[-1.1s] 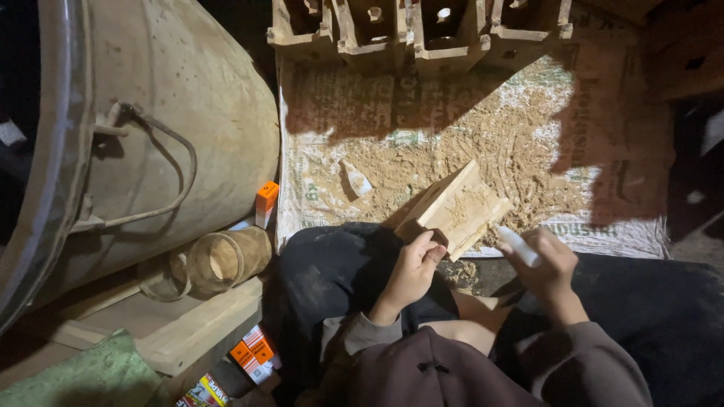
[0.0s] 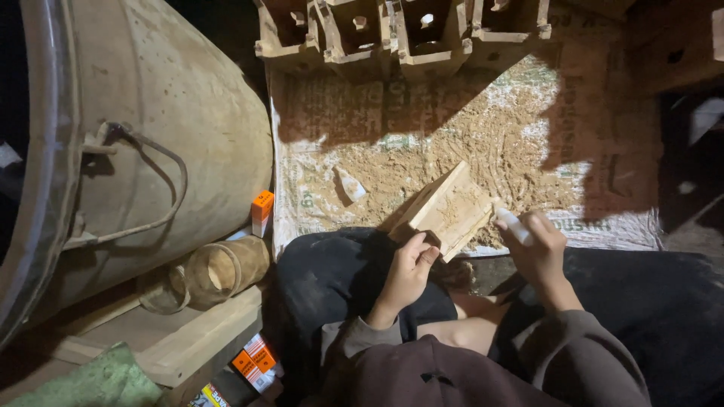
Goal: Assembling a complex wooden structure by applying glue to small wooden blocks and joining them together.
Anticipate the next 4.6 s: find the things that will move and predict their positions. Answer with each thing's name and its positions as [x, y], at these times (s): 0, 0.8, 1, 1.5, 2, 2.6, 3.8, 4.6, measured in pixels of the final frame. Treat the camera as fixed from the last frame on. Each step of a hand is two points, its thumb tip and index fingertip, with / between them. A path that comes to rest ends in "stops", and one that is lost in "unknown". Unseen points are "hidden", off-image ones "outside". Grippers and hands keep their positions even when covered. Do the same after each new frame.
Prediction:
white glue bottle: [512, 225] [526, 228] [528, 227] [522, 239] [443, 252] [443, 250] [467, 229] [485, 217]
left hand: [434, 249]/[431, 240] [433, 250]/[432, 241] [433, 248]/[432, 240] [429, 256]/[429, 255] [431, 255]/[432, 248] [434, 255]/[434, 255] [431, 257]/[428, 233] [430, 257]/[426, 232]
right hand: [502, 222]/[520, 231] [508, 220]/[526, 224] [508, 218]/[524, 225] [502, 233]/[520, 229] [438, 257]/[460, 255] [440, 254]/[461, 256] [464, 229]/[482, 237] [481, 216]/[494, 215]

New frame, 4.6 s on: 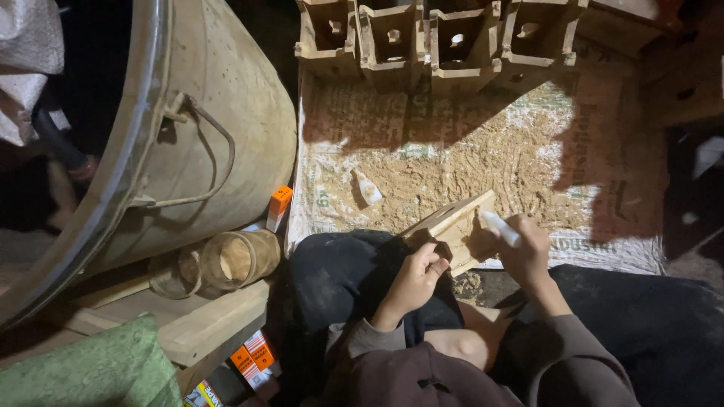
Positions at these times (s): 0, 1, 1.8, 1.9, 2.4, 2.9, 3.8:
wooden box structure: [455, 232] [462, 232] [459, 227] [460, 231] [452, 220] [411, 202] [516, 227]
white glue bottle: [500, 227] [535, 208] [586, 217] [607, 208] [621, 203] [628, 211] [658, 225]
left hand: [442, 262]/[439, 239] [443, 262]/[442, 242] [434, 260]/[427, 277] [432, 263]/[424, 281] [411, 240]/[422, 234] [389, 227]/[407, 204] [429, 234]/[426, 216]
right hand: [494, 228]/[506, 228] [524, 201]/[533, 207] [565, 210]/[577, 206] [586, 202]/[593, 205] [605, 199]/[618, 194] [609, 211]/[643, 216] [501, 257]/[563, 216]

